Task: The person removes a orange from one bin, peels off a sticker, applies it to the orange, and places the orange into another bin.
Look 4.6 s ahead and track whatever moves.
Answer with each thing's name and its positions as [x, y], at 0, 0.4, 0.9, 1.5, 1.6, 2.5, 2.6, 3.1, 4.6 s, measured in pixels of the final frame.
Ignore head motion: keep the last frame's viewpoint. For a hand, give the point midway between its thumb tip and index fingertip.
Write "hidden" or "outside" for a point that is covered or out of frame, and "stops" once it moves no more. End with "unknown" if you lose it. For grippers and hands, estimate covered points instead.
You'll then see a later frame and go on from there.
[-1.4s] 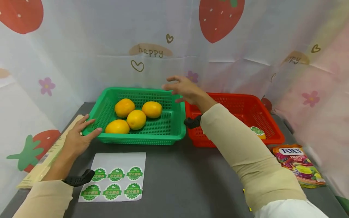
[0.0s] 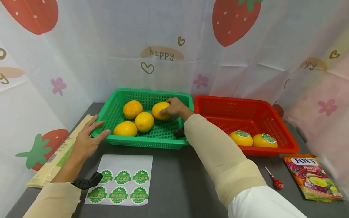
yellow-orange citrus fruit: [161, 111] [171, 104] [200, 138] [203, 170] [204, 171] [203, 172] stops
round green and white sticker: [141, 177] [141, 177] [141, 177] [141, 177] [141, 177] [141, 177] [142, 176] [143, 168] [206, 172]
left hand: [109, 125] [110, 124] [110, 124] [108, 122] [109, 122] [142, 162] [142, 165] [142, 158] [203, 160]
right hand: [161, 108] [172, 103] [200, 134] [202, 164] [203, 164] [201, 165] stops

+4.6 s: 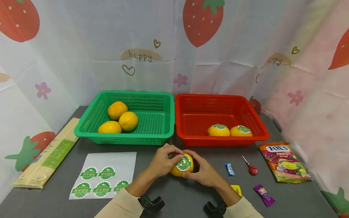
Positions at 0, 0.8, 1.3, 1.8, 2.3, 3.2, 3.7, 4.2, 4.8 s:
yellow-orange citrus fruit: [181, 165] [182, 164] [182, 164] [181, 164] [181, 163] [196, 122] [198, 127] [199, 131] [194, 132]
round green and white sticker: [184, 163] [184, 161] [183, 161] [182, 159] [183, 159] [196, 116] [200, 122] [202, 128] [195, 128]
left hand: [181, 152] [185, 157] [181, 151] [178, 150] [183, 156] [196, 119] [197, 123] [198, 128] [172, 102]
right hand: [180, 159] [181, 157] [181, 154] [200, 147] [245, 124] [250, 131] stops

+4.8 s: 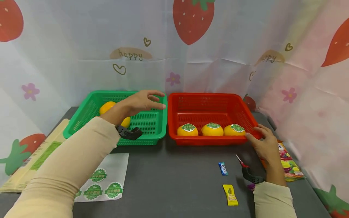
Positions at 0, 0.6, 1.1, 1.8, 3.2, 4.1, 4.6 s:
yellow-orange citrus fruit: [125, 122] [125, 122] [125, 122] [125, 122] [132, 122] [147, 132] [162, 164]
left hand: [164, 102] [94, 102] [76, 118] [81, 124] stops
right hand: [243, 129] [242, 129] [243, 114] [176, 89] [127, 120] [145, 130] [159, 160]

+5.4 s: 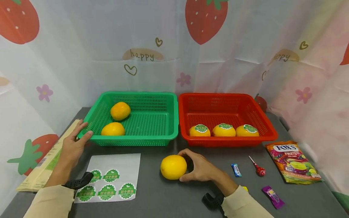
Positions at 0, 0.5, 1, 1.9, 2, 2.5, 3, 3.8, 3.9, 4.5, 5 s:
yellow-orange citrus fruit: [173, 167] [177, 163] [178, 161] [178, 161] [177, 161] [176, 162] [175, 164] stops
round green and white sticker: [111, 176] [111, 176] [111, 176] [112, 175] [112, 174] [110, 159] [150, 156] [176, 157] [176, 158] [176, 157] [178, 160]
left hand: [95, 126] [94, 126] [89, 126] [115, 164] [115, 163] [111, 150] [149, 147] [174, 147] [174, 148] [178, 150] [180, 153]
right hand: [176, 163] [177, 156] [178, 156] [178, 156] [177, 156] [177, 157] [176, 159] [176, 159] [176, 159] [176, 158] [179, 150]

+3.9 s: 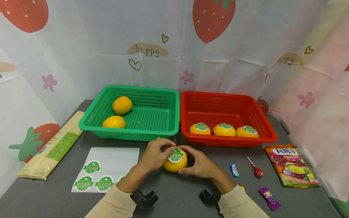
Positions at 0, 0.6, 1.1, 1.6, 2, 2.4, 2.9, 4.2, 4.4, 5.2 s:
yellow-orange citrus fruit: [174, 160] [174, 160] [176, 162] [176, 161] [175, 160] [175, 160] [175, 160] [217, 103] [227, 107] [240, 121]
round green and white sticker: [175, 155] [175, 154] [177, 157] [176, 158] [176, 155] [175, 155] [175, 154] [216, 96] [228, 101] [243, 118]
left hand: [173, 145] [177, 147] [180, 150] [175, 147] [173, 144] [172, 148] [176, 150] [215, 101] [222, 104] [234, 117]
right hand: [175, 156] [175, 155] [178, 147] [175, 150] [177, 148] [195, 148] [247, 125] [256, 133] stops

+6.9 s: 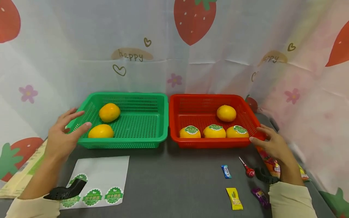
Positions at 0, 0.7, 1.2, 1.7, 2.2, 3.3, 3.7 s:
left hand: [92, 116] [81, 127] stops
right hand: [246, 131] [243, 123] [215, 105] [166, 102] [131, 106] [105, 128] [106, 130]

